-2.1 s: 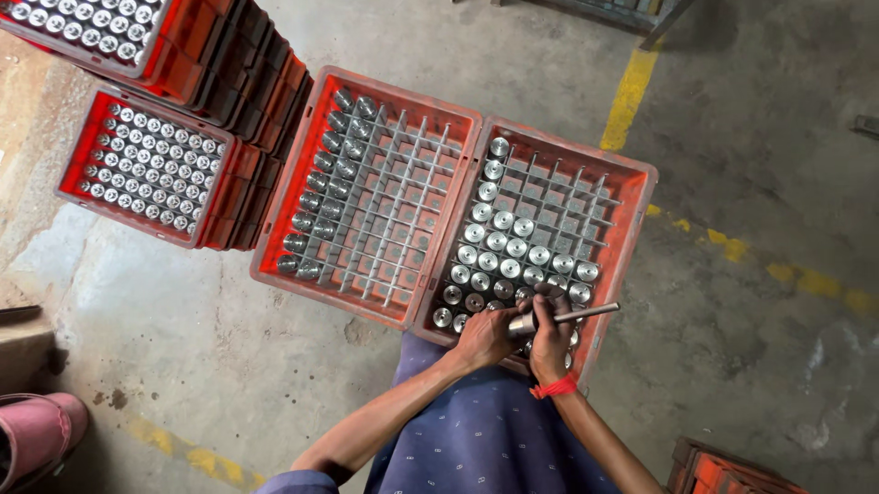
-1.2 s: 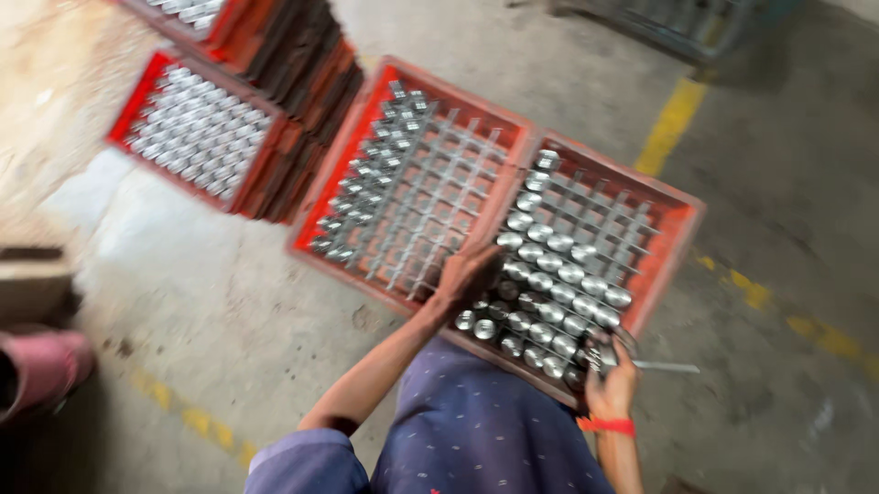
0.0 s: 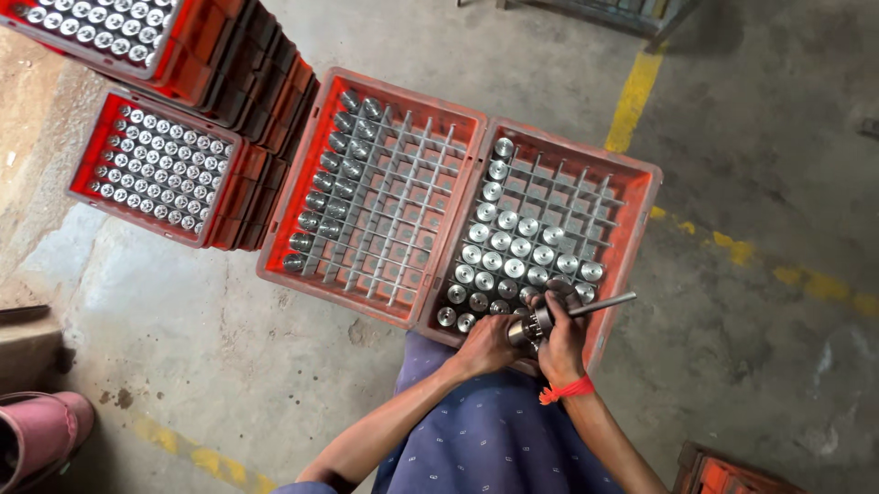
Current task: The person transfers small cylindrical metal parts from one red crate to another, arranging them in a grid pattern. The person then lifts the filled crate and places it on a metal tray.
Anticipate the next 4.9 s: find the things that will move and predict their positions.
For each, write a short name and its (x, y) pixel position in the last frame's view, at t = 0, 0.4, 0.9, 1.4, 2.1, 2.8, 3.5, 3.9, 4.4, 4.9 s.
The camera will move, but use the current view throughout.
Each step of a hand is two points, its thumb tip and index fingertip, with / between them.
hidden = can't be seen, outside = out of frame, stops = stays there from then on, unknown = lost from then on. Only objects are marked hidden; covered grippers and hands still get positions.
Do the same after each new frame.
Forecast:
metal gauge tool with rod handle: (560, 316) (558, 327) (625, 327) (617, 342) (568, 331) (564, 331) (666, 350) (635, 372) (590, 368) (576, 359)
small steel cylinder: (521, 329) (530, 338) (568, 253) (574, 242) stops
small steel cylinder: (299, 242) (299, 242) (299, 242) (299, 242) (383, 242) (534, 341) (591, 256) (597, 250) stops
small steel cylinder: (293, 262) (293, 262) (293, 262) (293, 262) (293, 262) (293, 262) (293, 262) (293, 262) (302, 267) (420, 284)
left hand: (524, 350)/(527, 327) (531, 366)/(525, 343) (549, 260)/(581, 238) (349, 238)/(352, 224) (408, 258)/(405, 254) (536, 371)/(534, 346) (578, 278)/(597, 248) (462, 261)/(469, 247) (313, 279)/(291, 266) (456, 292)/(441, 287)
right hand: (550, 297)/(550, 287) (542, 308)/(541, 300) (622, 308)/(625, 299) (613, 319)/(614, 310) (557, 313)/(555, 301) (553, 308)/(553, 298) (670, 327)/(674, 317) (634, 350)/(636, 341) (585, 349)/(585, 339) (568, 342)/(567, 328)

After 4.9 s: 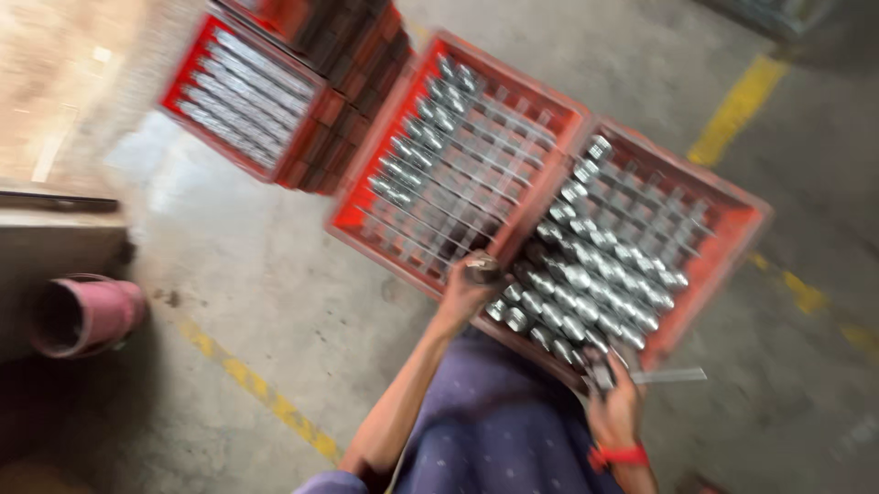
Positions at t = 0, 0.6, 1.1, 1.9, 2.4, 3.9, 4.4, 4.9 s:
metal gauge tool with rod handle: (615, 376) (638, 396) (580, 363) (607, 359) (634, 372) (611, 343) (631, 337) (630, 358)
small steel cylinder: (481, 270) (567, 388) (545, 364) (600, 214) (598, 203) stops
small steel cylinder: (400, 195) (400, 195) (400, 195) (400, 195) (400, 195) (565, 343) (564, 309) (604, 184)
left hand: (509, 282)/(495, 273) (578, 397)/(576, 376) (541, 379)/(544, 354) (575, 237)/(604, 208) (454, 221)/(464, 202) (560, 363)/(570, 334) (569, 330)/(571, 291) (562, 204)/(593, 185)
right hand: (611, 357)/(613, 342) (634, 368)/(635, 357) (575, 332)/(578, 318) (612, 335)/(617, 325) (634, 353)/(636, 340) (611, 318)/(617, 307) (635, 317)/(638, 308) (631, 339)/(635, 329)

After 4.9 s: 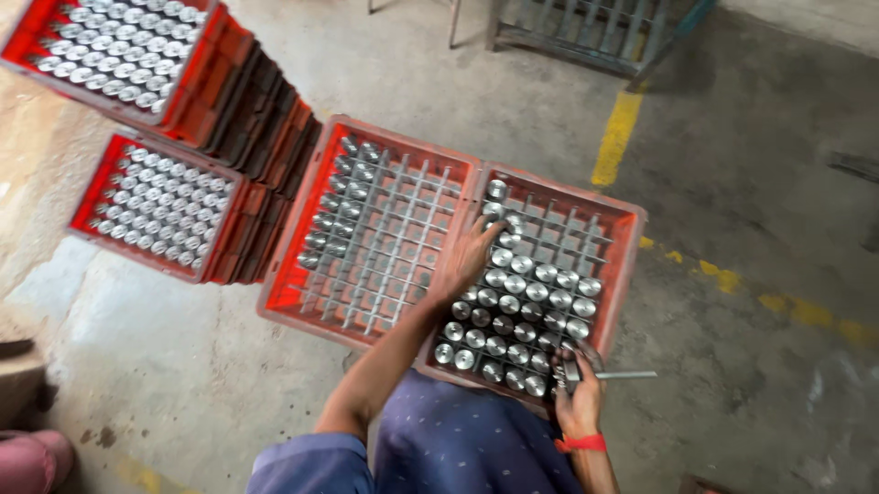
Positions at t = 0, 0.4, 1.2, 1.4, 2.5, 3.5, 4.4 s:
metal gauge tool with rod handle: (582, 373) (590, 384) (536, 343) (535, 354) (586, 371) (581, 379) (558, 366)
small steel cylinder: (308, 259) (310, 260) (476, 342) (503, 366) (528, 204) (523, 192) (521, 196)
left hand: (483, 245)/(505, 223) (327, 268)/(309, 246) (475, 357)/(481, 331) (509, 386)/(509, 358) (489, 235)/(497, 205) (532, 209)/(553, 187) (358, 257)/(344, 231)
right hand: (578, 354)/(579, 344) (585, 365)/(586, 354) (527, 326)/(528, 315) (525, 331)/(526, 322) (582, 351)/(582, 341) (577, 359)/(576, 349) (551, 348)/(550, 339)

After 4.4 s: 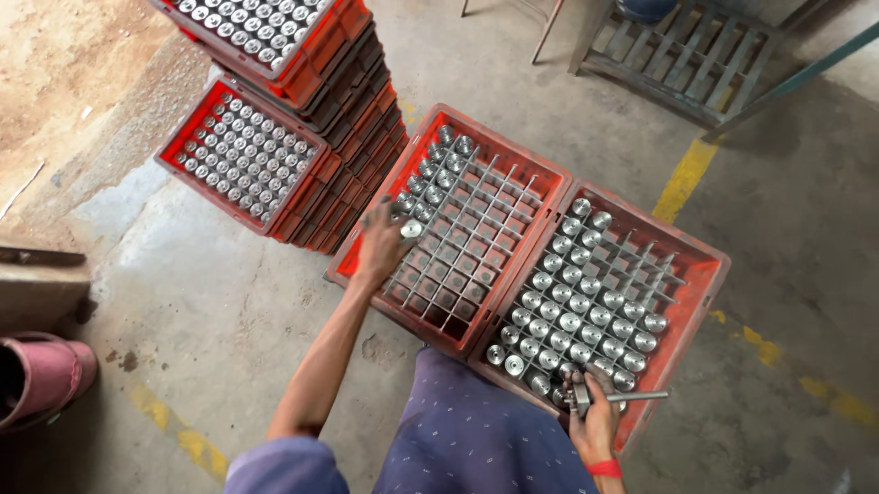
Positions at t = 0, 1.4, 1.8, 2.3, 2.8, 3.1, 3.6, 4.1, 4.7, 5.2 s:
metal gauge tool with rod handle: (592, 397) (653, 409) (626, 427) (595, 407) (581, 372) (581, 391) (655, 409) (624, 422) (603, 414) (583, 373)
small steel cylinder: (409, 229) (598, 270) (605, 266) stops
small steel cylinder: (392, 218) (392, 218) (392, 218) (389, 219) (522, 348) (554, 393) (588, 270) (612, 249) stops
small steel cylinder: (423, 213) (423, 213) (423, 213) (423, 213) (423, 213) (423, 213) (423, 213) (423, 213) (417, 216) (531, 359)
left hand: (420, 244)/(413, 217) (581, 277)/(594, 255) (491, 263)/(500, 254) (395, 229)/(382, 205) (515, 366)/(526, 338) (552, 418)/(549, 390) (585, 286)/(587, 257) (531, 258)/(542, 245) (423, 225)/(407, 205) (529, 372)/(530, 346)
right hand: (589, 377)/(588, 367) (657, 391)/(662, 382) (626, 406)/(631, 397) (592, 389)/(594, 378) (576, 354)/(578, 344) (577, 365)/(576, 356) (661, 390)/(667, 380) (624, 401)/(628, 391) (601, 394)/(603, 384) (579, 356)/(581, 347)

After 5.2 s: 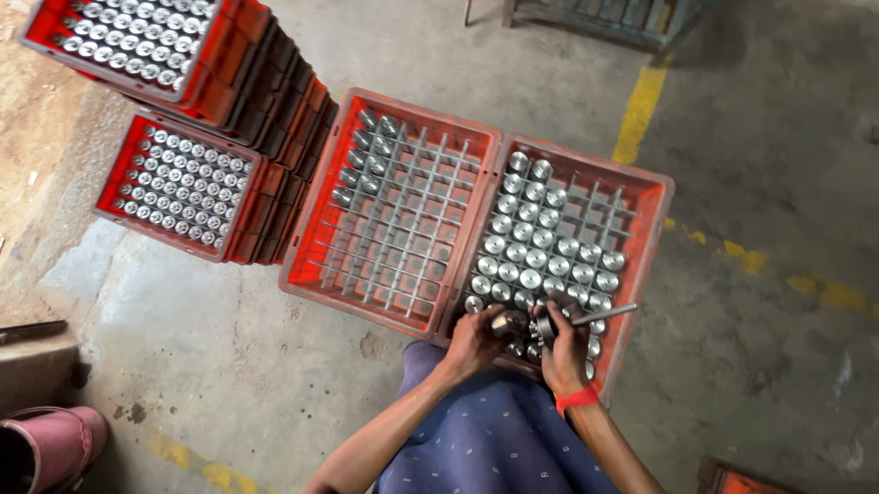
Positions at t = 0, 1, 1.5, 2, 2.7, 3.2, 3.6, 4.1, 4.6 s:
metal gauge tool with rod handle: (558, 325) (617, 348) (601, 359) (584, 358) (561, 338) (634, 341) (625, 360) (606, 373) (580, 366)
small steel cylinder: (504, 324) (560, 183) (555, 176) stops
small steel cylinder: (342, 196) (342, 196) (342, 196) (333, 201) (530, 346) (548, 304) (571, 223) stops
small steel cylinder: (368, 184) (368, 184) (368, 184) (368, 184) (368, 184) (368, 184) (368, 184) (368, 184) (374, 210)
left hand: (507, 336)/(504, 311) (550, 201)/(559, 167) (418, 201)/(400, 177) (350, 209)/(332, 189) (536, 366)/(537, 337) (547, 321)/(557, 287) (553, 236)/(582, 216) (389, 195)/(367, 171) (400, 228)/(384, 209)
right hand: (551, 309)/(552, 300) (615, 330)/(617, 320) (598, 340)/(599, 330) (580, 337)/(579, 327) (552, 314)/(553, 305) (636, 321)/(633, 312) (624, 340)/(626, 329) (605, 354)/(606, 344) (575, 344)/(572, 333)

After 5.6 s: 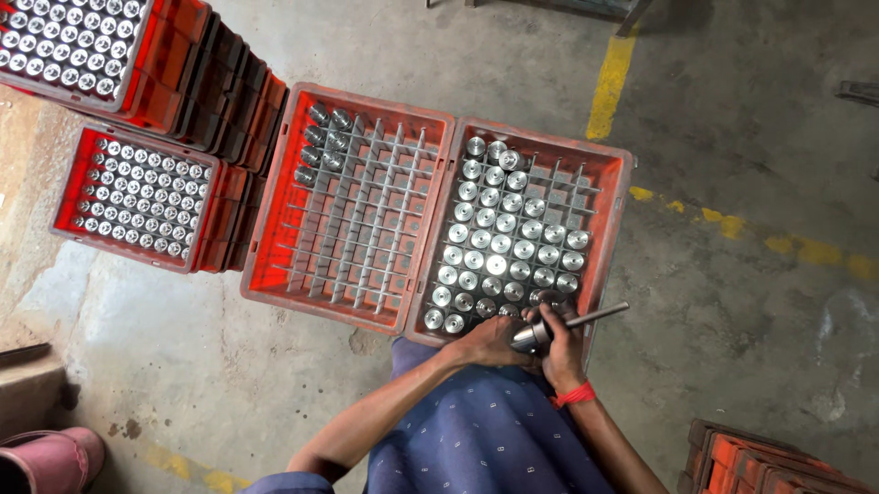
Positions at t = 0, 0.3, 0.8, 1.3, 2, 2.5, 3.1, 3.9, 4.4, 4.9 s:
metal gauge tool with rod handle: (555, 328) (614, 321) (591, 340) (562, 327) (532, 304) (565, 321) (613, 317) (584, 345) (563, 342) (542, 322)
small steel cylinder: (527, 338) (521, 231) (543, 184) stops
small steel cylinder: (305, 177) (305, 177) (305, 177) (314, 175) (481, 315) (521, 327) (518, 244) (553, 163) stops
small steel cylinder: (332, 161) (332, 161) (332, 161) (332, 161) (332, 161) (332, 161) (332, 161) (332, 161) (360, 196) (513, 330)
left hand: (532, 366)/(532, 328) (522, 247)/(522, 214) (476, 210)/(481, 192) (325, 182)/(312, 160) (493, 330)/(485, 312) (527, 341)/(524, 311) (522, 254)/(518, 232) (353, 169)/(328, 146) (396, 209)/(390, 196) (520, 350)/(525, 322)
right hand: (546, 308)/(544, 299) (615, 302)/(618, 291) (588, 320)/(588, 309) (558, 311)/(558, 301) (522, 286)/(521, 280) (556, 300)/(558, 293) (613, 298)/(616, 287) (581, 329)/(582, 318) (558, 323)/(556, 311) (534, 299)/(534, 291)

